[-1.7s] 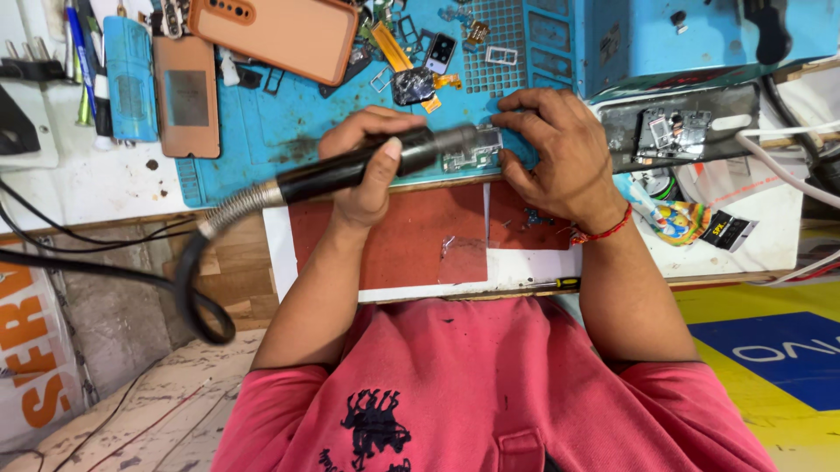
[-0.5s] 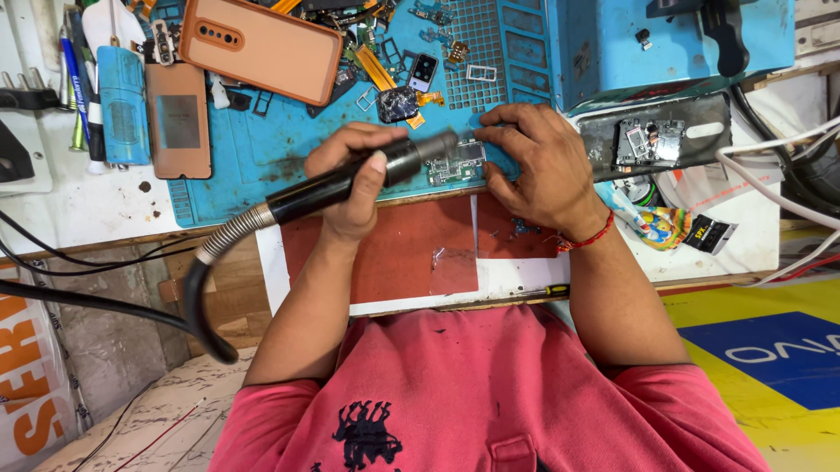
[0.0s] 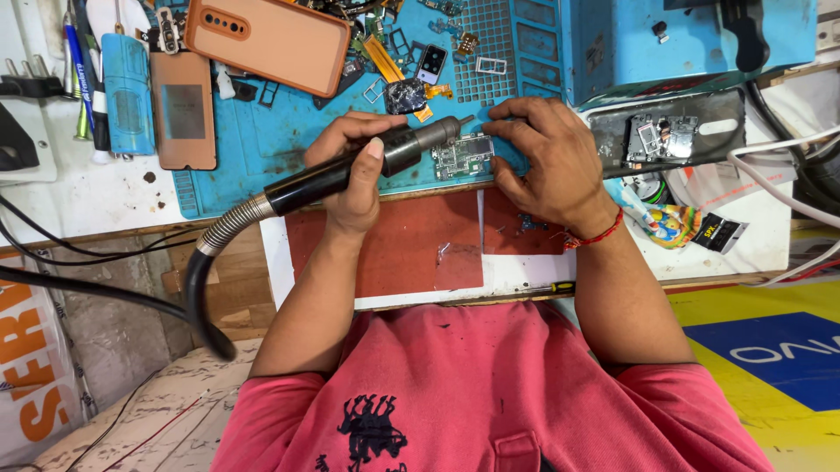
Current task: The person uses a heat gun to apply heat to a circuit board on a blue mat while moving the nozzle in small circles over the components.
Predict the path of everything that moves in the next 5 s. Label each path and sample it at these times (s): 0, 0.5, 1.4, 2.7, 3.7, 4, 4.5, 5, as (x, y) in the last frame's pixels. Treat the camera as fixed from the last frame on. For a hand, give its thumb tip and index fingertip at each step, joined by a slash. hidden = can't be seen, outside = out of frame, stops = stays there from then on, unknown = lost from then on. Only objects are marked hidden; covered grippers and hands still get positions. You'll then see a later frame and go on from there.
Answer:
black heat gun with hose: (344, 173) (342, 173) (342, 178) (324, 165) (356, 173) (351, 176) (353, 177) (360, 180)
left hand: (379, 150)/(389, 136) (382, 152)/(393, 138) (381, 153)/(391, 141) (358, 141)/(372, 129) (404, 156)/(405, 136) (402, 158)/(402, 141) (405, 160)/(404, 138) (410, 169)/(411, 146)

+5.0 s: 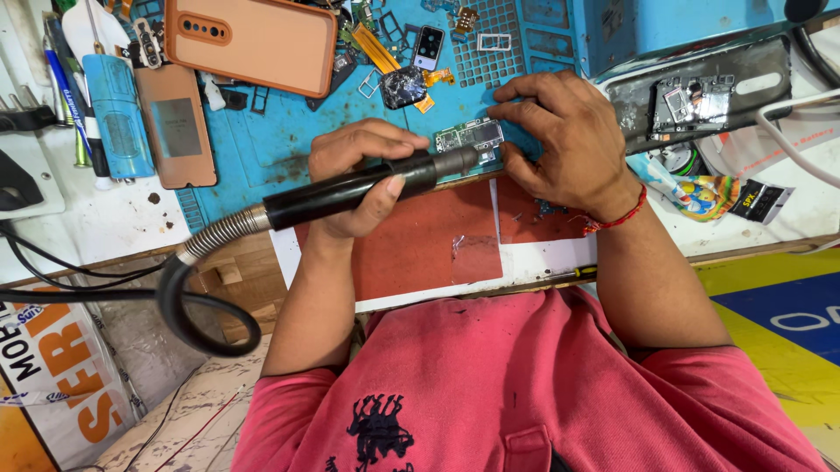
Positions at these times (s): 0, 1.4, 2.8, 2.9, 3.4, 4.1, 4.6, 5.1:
black heat gun with hose: (352, 190) (326, 187) (336, 132) (340, 134) (344, 144) (326, 142) (341, 141) (350, 143)
left hand: (403, 173)/(403, 147) (360, 160)/(373, 142) (382, 109)/(404, 106) (384, 111)/(407, 103) (396, 122)/(414, 114) (381, 111)/(396, 101) (388, 117)/(395, 106) (389, 120)/(397, 111)
right hand: (511, 143)/(496, 115) (488, 157)/(491, 123) (497, 143)/(488, 111) stops

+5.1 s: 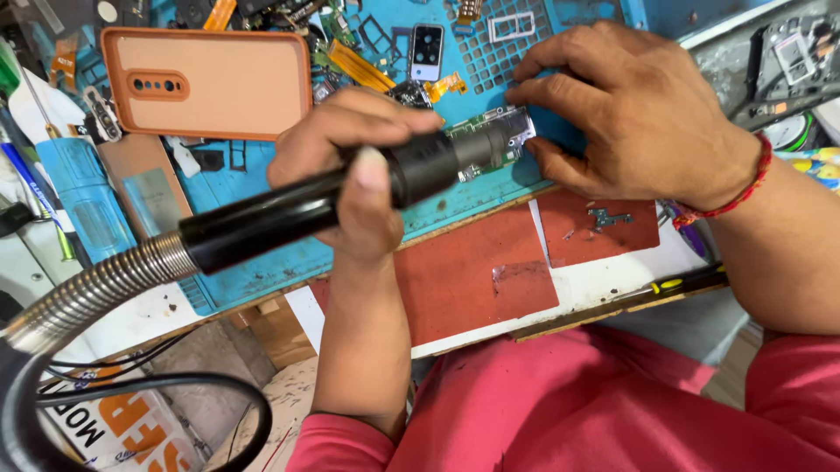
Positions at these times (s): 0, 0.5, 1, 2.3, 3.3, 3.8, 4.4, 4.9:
black heat gun with hose: (325, 202) (320, 227) (300, 196) (313, 218) (316, 233) (321, 221) (336, 228) (335, 222)
left hand: (373, 161)/(387, 134) (384, 174)/(396, 151) (358, 158)/(379, 144) (380, 172)/(394, 161) (393, 188)/(398, 163) (392, 177)/(402, 152) (400, 187)/(409, 158) (404, 181)/(411, 149)
right hand: (538, 143)/(520, 98) (543, 147)/(519, 105) (544, 150)/(523, 113) (545, 159)/(519, 125) (546, 145)/(537, 113) (543, 154)/(530, 117) (548, 157)/(533, 116) (547, 160)/(533, 119)

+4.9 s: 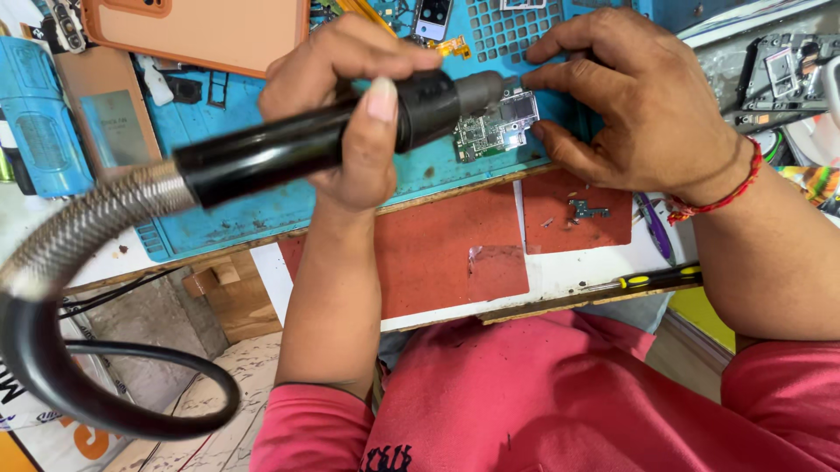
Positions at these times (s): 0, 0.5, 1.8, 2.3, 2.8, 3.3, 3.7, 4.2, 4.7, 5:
black heat gun with hose: (320, 139) (328, 134) (340, 150) (305, 126) (316, 127) (347, 139) (284, 131) (303, 147) (291, 146) (289, 142)
left hand: (401, 100)/(410, 77) (402, 99)/(407, 77) (398, 105)/(406, 85) (359, 76)/(385, 68) (371, 89)/(389, 68) (396, 95)/(402, 78) (334, 94)/(366, 72) (349, 99)/(375, 74) (343, 105)/(368, 82) (339, 88)/(359, 69)
right hand: (540, 128)/(533, 81) (542, 120)/(535, 73) (558, 103)/(546, 55) (538, 109)/(529, 63) (547, 109)/(539, 60) (542, 107)/(533, 53) (546, 101)/(543, 51) (546, 103)/(542, 45) (542, 108)/(532, 49) (541, 105)/(535, 49)

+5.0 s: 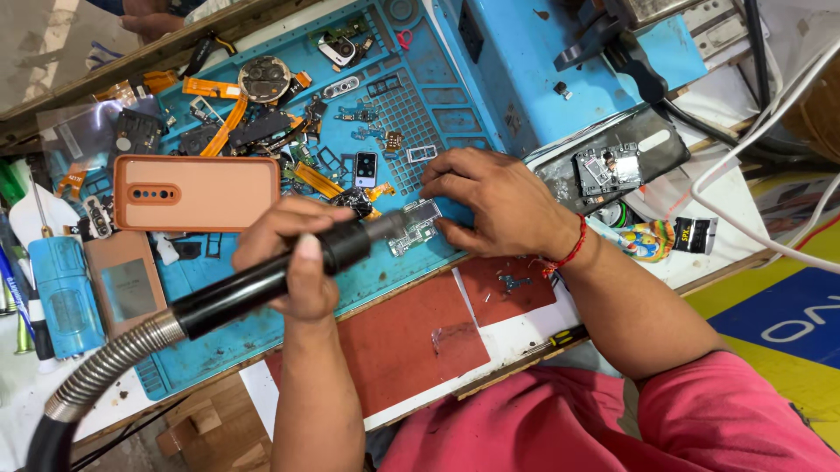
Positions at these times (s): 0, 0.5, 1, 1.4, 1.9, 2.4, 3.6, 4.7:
black heat gun with hose: (276, 277) (279, 268) (291, 275) (285, 268) (288, 258) (287, 264) (303, 254) (297, 265)
left hand: (306, 238)/(318, 225) (316, 238)/(331, 225) (323, 250)/(343, 233) (324, 238)/(341, 229) (324, 231)/(346, 229) (320, 227)/(339, 223) (340, 218)/(349, 218) (339, 234)/(346, 226)

